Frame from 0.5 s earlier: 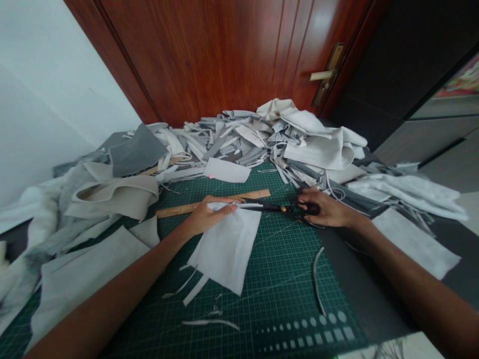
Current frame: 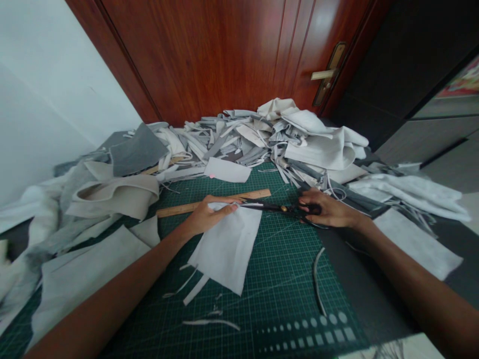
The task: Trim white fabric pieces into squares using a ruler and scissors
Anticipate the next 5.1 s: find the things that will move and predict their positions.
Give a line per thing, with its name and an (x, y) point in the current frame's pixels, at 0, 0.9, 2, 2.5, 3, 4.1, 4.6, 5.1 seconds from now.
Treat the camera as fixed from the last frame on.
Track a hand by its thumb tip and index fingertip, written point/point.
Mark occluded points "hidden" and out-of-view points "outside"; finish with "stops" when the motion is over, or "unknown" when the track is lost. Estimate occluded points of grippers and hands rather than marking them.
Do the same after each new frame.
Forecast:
black tailor scissors: (284, 208) (284, 209) (290, 197) (281, 203) (277, 210) (277, 210) (284, 201) (281, 200)
left hand: (239, 207)/(242, 205) (238, 205)/(236, 204) (239, 206)/(233, 212) (239, 207)/(237, 211) (236, 210)/(234, 207) (239, 209)/(235, 210) unknown
right hand: (301, 219)/(306, 216) (301, 219)/(312, 217) (302, 208)/(318, 212) (297, 216)/(306, 215) (297, 221)/(302, 217) (295, 219)/(303, 218) (298, 213)/(308, 212) (295, 212)/(307, 211)

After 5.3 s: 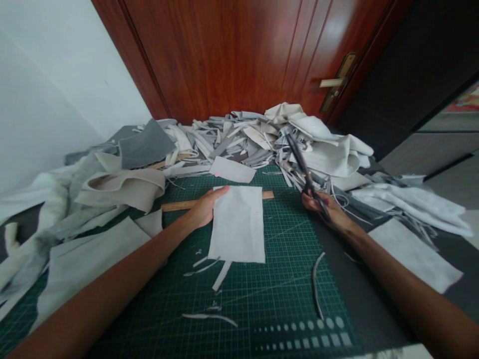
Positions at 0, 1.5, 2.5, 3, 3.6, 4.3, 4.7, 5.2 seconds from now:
black tailor scissors: (305, 175) (317, 173) (283, 192) (305, 174) (272, 196) (281, 202) stops
white fabric piece: (238, 224) (243, 266) (230, 247) (224, 244) (227, 247) (243, 261) (260, 223) (365, 238)
white fabric piece: (415, 254) (415, 254) (415, 254) (415, 254) (415, 254) (415, 254) (419, 274) outside
left hand: (234, 187)/(241, 192) (265, 213)/(258, 215) (234, 215)/(232, 217) (234, 211)/(235, 198) (230, 213)/(234, 213) (252, 224)/(251, 229) (263, 192)/(262, 190) (352, 210)/(356, 203)
right hand: (306, 201)/(312, 206) (299, 202)/(301, 207) (289, 222)/(294, 215) (297, 201)/(299, 207) (285, 208)/(294, 205) (316, 207)/(308, 207) (372, 238)/(366, 235) outside

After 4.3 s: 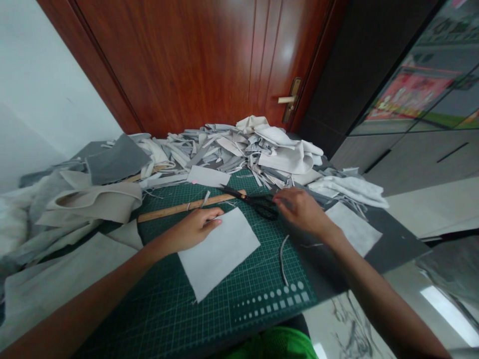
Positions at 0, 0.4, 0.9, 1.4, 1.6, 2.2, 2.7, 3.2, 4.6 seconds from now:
black tailor scissors: (251, 199) (251, 199) (251, 199) (251, 199) (250, 199) (248, 199) (247, 200) (250, 194) (244, 207)
white fabric piece: (219, 250) (226, 214) (313, 218) (323, 223) stops
white fabric piece: (355, 227) (352, 240) (384, 224) (246, 225) (221, 222) (202, 232) (169, 228) (160, 244) (185, 249)
left hand: (225, 220)/(226, 225) (229, 190)/(231, 190) (304, 199)/(308, 193) (254, 231)/(262, 230) (219, 224)/(226, 228) (197, 243)/(200, 219) (178, 214)/(180, 214) (178, 215)/(181, 223) (193, 231)/(190, 224)
right hand: (278, 200)/(273, 201) (324, 220)/(321, 219) (385, 200)/(377, 202) (250, 191)/(247, 185) (233, 184)/(232, 178) (261, 205)/(264, 197) (262, 208)/(270, 201) (261, 205)/(265, 204) (253, 220)/(260, 215)

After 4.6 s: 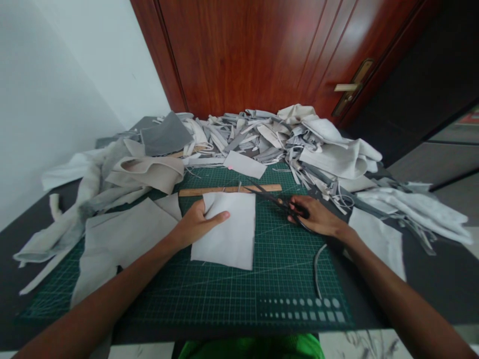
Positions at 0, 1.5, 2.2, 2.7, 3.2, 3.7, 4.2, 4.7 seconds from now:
black tailor scissors: (281, 201) (283, 213) stops
right hand: (288, 216)/(296, 214) (294, 227)/(302, 223) (294, 227)/(302, 223) (294, 227)/(304, 224) (293, 227)/(307, 224) (294, 223)/(308, 223) (299, 221)/(311, 220) (301, 220)/(315, 221)

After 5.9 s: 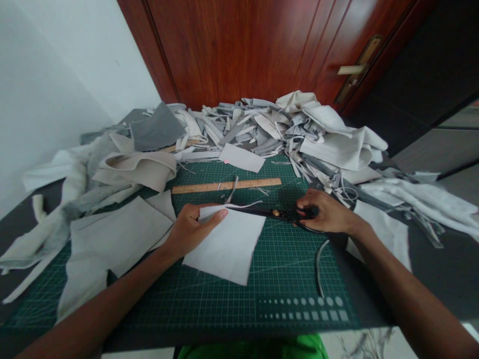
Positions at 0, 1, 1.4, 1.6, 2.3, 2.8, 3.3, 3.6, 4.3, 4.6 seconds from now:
black tailor scissors: (277, 213) (278, 215) (275, 217) (274, 217) (271, 218) (261, 219) (260, 220) (261, 220) (292, 174) (313, 167)
white fabric piece: (226, 243) (227, 246) (226, 249) (226, 249) (227, 255) (230, 260) (229, 261) (229, 262) (234, 255) (233, 248)
left hand: (224, 213)/(227, 218) (225, 215)/(225, 225) (226, 218)/(217, 234) (225, 218)/(219, 231) (229, 222)/(218, 235) (235, 224)/(238, 221) (234, 225)/(237, 225) (235, 226)/(237, 229) (235, 219)/(232, 232) (232, 214)/(228, 229)
right hand: (297, 220)/(309, 220) (296, 223)/(312, 223) (294, 224)/(307, 224) (293, 222)/(307, 223) (288, 230)/(302, 224) (277, 236)/(287, 228) (278, 234)/(292, 229) (278, 232)/(295, 230) (293, 204)/(299, 214) (300, 201)/(295, 206)

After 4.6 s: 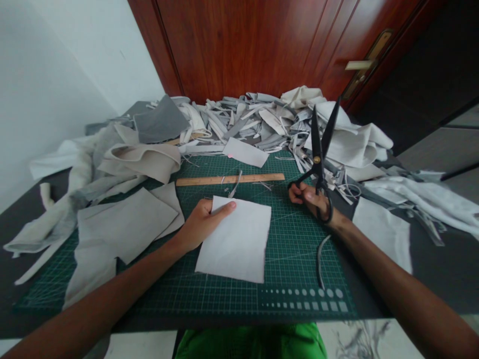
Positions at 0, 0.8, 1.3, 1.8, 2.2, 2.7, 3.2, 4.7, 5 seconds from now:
black tailor scissors: (317, 162) (281, 208) (281, 207) (280, 212) stops
left hand: (236, 206)/(231, 221) (230, 202)/(234, 200) (230, 203)/(235, 203) (229, 203)/(233, 202) (230, 203)/(234, 205) (230, 206)/(234, 205) (231, 207)/(235, 205) (230, 207)/(235, 212) (230, 207)/(235, 209)
right hand: (304, 195)/(298, 200) (299, 217)/(302, 212) (301, 216)/(301, 209) (301, 219)/(302, 214) (301, 219)/(304, 214) (299, 221)/(303, 216) (298, 222)/(301, 217) (295, 222)/(307, 219) (298, 219)/(309, 219)

